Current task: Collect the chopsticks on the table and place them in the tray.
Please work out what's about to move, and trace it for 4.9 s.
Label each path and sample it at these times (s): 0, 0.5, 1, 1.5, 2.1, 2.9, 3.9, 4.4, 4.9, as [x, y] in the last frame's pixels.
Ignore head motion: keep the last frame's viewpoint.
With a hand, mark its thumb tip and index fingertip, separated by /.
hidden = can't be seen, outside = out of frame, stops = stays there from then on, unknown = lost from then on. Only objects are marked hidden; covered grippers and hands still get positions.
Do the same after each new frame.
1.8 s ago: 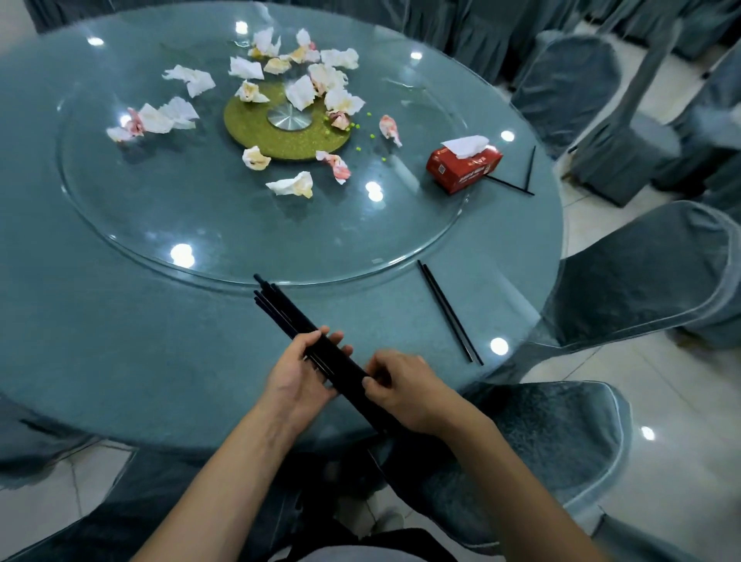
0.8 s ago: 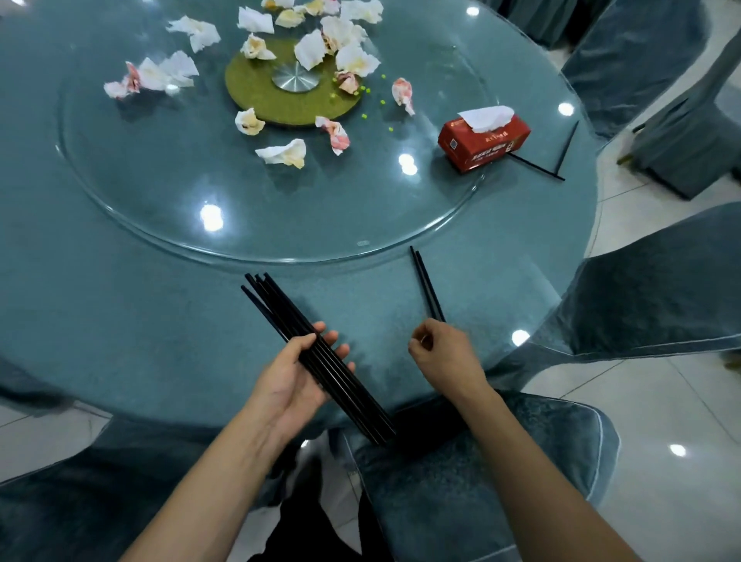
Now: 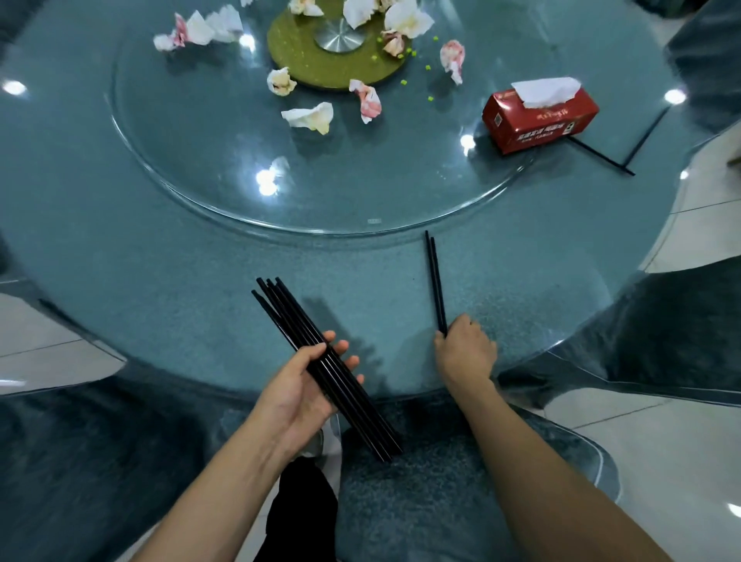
bundle of black chopsticks: [328, 367] [331, 373] [325, 378] [342, 392] [426, 423] outside outside outside outside
pair of black chopsticks: [438, 290] [442, 301] [390, 319] hidden hidden hidden hidden hidden hidden
left hand: [329, 348]/[340, 335] [334, 351]/[345, 339] [335, 354]/[345, 346] [358, 366]/[363, 362] [441, 395]/[450, 392] outside outside outside outside
right hand: [441, 329]/[461, 328] [449, 343]/[455, 348] [409, 377]/[417, 382] [381, 453]/[389, 450] [535, 447]/[530, 440] outside outside outside outside

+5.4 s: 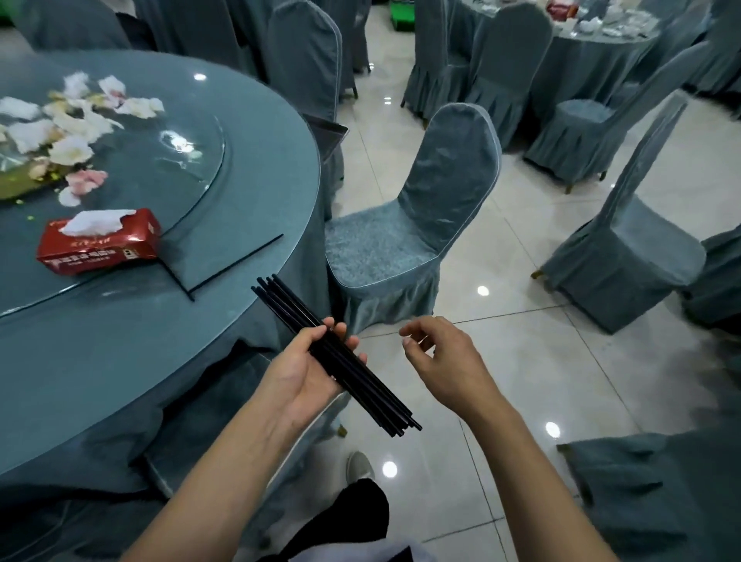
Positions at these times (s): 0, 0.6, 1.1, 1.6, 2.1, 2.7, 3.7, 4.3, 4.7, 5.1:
bundle of black chopsticks: [336, 355] [300, 268] [295, 242] [297, 232] [235, 249] [207, 272] [201, 270] [207, 258] [210, 253] [208, 236]
single black chopstick: [236, 262] [236, 262] [236, 262] [236, 262] [235, 264] [243, 273] [204, 272] [235, 258] [247, 257] [207, 239]
single black chopstick: [175, 278] [175, 278] [175, 278] [175, 278] [175, 278] [175, 278] [198, 258] [227, 245] [239, 241] [199, 216]
left hand: [333, 328]/[339, 322] [289, 250]/[293, 241] [283, 228]/[283, 221] [280, 225]/[279, 218] [216, 243]/[213, 237] [187, 270]/[184, 264] [181, 270]/[175, 262] [189, 256]/[186, 248] [193, 248]/[191, 242] [192, 229]/[190, 222]
right hand: [406, 339]/[401, 335] [346, 243]/[340, 242] [324, 218]/[319, 219] [311, 216]/[305, 218] [251, 245]/[227, 243] [234, 270]/[216, 266] [204, 258]/[202, 258] [247, 243]/[244, 240] [258, 240]/[266, 238] [231, 211]/[233, 207]

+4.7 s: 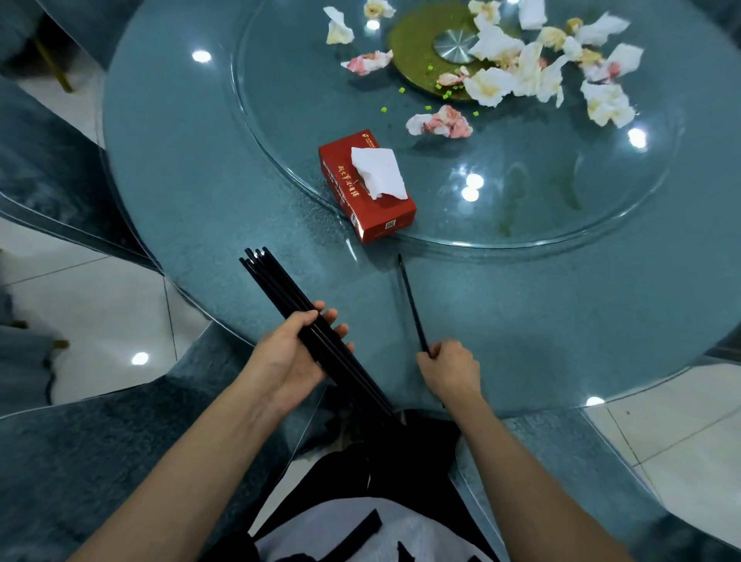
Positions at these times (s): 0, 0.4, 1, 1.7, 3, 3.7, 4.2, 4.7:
bundle of black chopsticks: [321, 337] [346, 323] [342, 300] [413, 336] outside outside outside outside
single black chopstick: [420, 328] [398, 290] hidden hidden hidden hidden hidden hidden
single black chopstick: [418, 324] [395, 287] hidden hidden hidden hidden hidden hidden
left hand: [323, 312]/[330, 306] [351, 299]/[357, 293] [353, 270]/[357, 272] [416, 308]/[422, 318] outside outside outside outside
right hand: [421, 355]/[430, 365] [413, 330]/[417, 333] [382, 336]/[387, 323] [432, 376]/[452, 366] outside outside outside outside

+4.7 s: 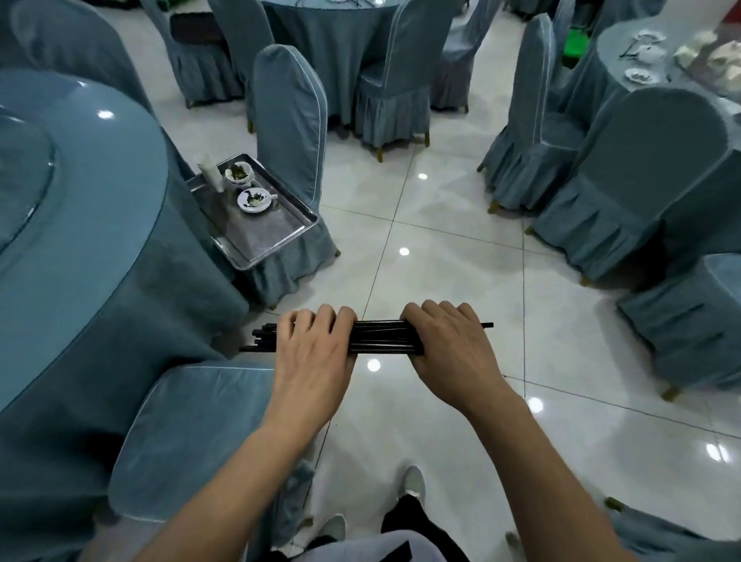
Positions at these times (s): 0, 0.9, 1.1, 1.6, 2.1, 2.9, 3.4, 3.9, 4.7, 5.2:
bundle of black chopsticks: [368, 336] [363, 237] [350, 203] [314, 177] [293, 165] [261, 178] [254, 199] [245, 218] [230, 224] [227, 227]
left hand: [345, 342]/[344, 326] [350, 229]/[348, 216] [337, 191]/[336, 181] [304, 165]/[299, 153] [285, 158]/[278, 144] [239, 168]/[238, 161] [229, 191]/[216, 179] [237, 212]/[236, 215] [226, 219]/[223, 221] [227, 225]/[223, 225]
right hand: [415, 336]/[412, 330] [397, 209]/[393, 205] [380, 175]/[376, 171] [338, 149]/[334, 142] [310, 134]/[302, 128] [269, 151]/[263, 149] [263, 185]/[259, 182] [256, 213]/[257, 210] [236, 213]/[237, 216] [238, 218]/[234, 223]

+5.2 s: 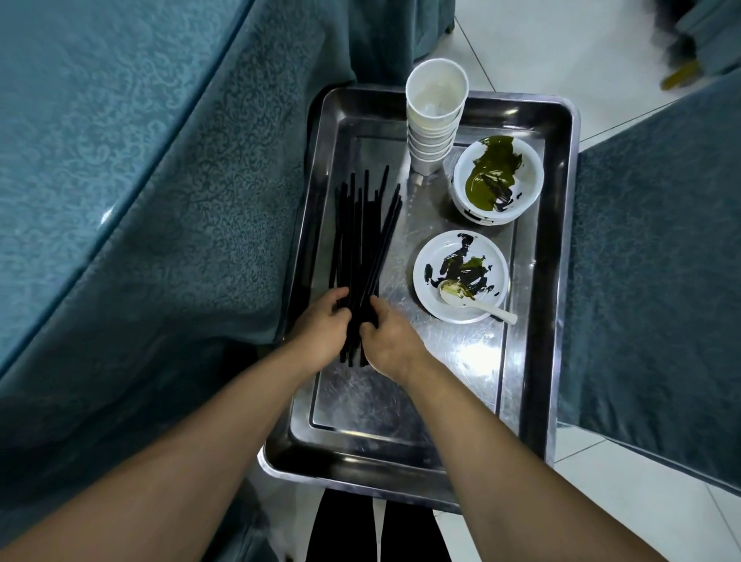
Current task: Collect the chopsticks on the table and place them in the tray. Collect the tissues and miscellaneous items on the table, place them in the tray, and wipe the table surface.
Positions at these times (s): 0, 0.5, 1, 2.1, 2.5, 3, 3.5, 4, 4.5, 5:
bundle of black chopsticks: [360, 269] [359, 289] [359, 289] [359, 289] [359, 289] hidden hidden hidden hidden hidden
left hand: [342, 308]/[345, 284] [339, 325]/[345, 293] [317, 417]/[333, 335] unknown
right hand: [372, 324]/[363, 307] [397, 329]/[386, 285] [436, 359]/[417, 277] unknown

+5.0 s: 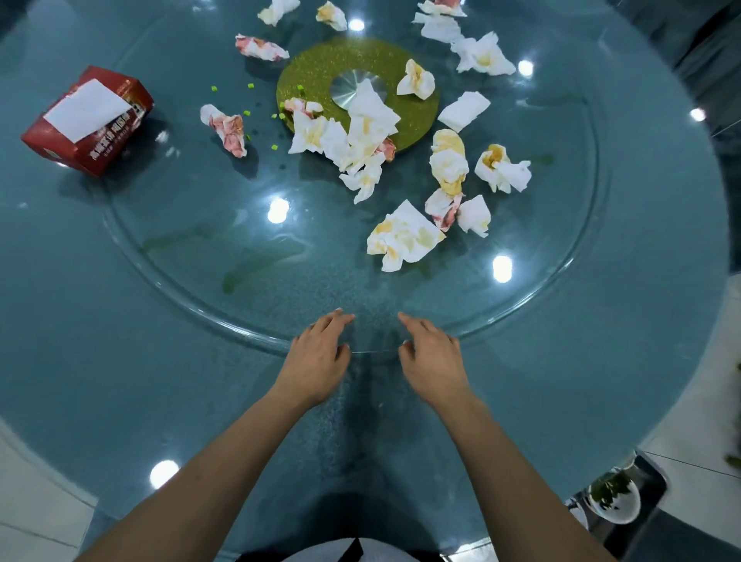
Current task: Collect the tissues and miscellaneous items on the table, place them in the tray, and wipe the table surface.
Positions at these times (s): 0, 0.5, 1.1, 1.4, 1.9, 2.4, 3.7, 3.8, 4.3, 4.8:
large yellow-stained white tissue: [404, 235] [404, 235] [354, 193] [353, 171] [374, 173] hidden [424, 145] [412, 135] [390, 127] [375, 110]
red-stained crumpled tissue: [443, 209] [443, 209] [443, 209] [443, 209] [365, 219] hidden hidden hidden hidden hidden
small white tissue: [474, 216] [474, 216] [474, 216] [474, 216] [387, 244] hidden hidden hidden hidden hidden
white and yellow crumpled tissue: [448, 161] [448, 161] [448, 161] [448, 161] [448, 161] [397, 175] hidden hidden hidden hidden
brown-stained crumpled tissue: [502, 169] [502, 169] [502, 169] [502, 169] [502, 169] [502, 169] [397, 225] [379, 219] [361, 215] [351, 214]
folded white tissue: [463, 111] [463, 111] [463, 111] [463, 111] [463, 111] [463, 111] [463, 111] [463, 111] [463, 111] [417, 149]
left hand: [342, 344]/[351, 315] [346, 290]/[357, 260] [345, 253]/[338, 238] [315, 225]/[320, 223] [388, 250]/[387, 202] [389, 184]/[394, 157] [398, 230]/[396, 211] [381, 227]/[380, 208] [366, 220]/[361, 203] [354, 218]/[351, 201]
right hand: [408, 340]/[404, 311] [458, 306]/[461, 280] [451, 309]/[446, 284] [433, 316]/[429, 290] [411, 327]/[409, 297] [395, 331]/[395, 303] [397, 312]/[395, 289] [431, 293]/[435, 270] [447, 290]/[459, 271] [424, 161]/[424, 143]

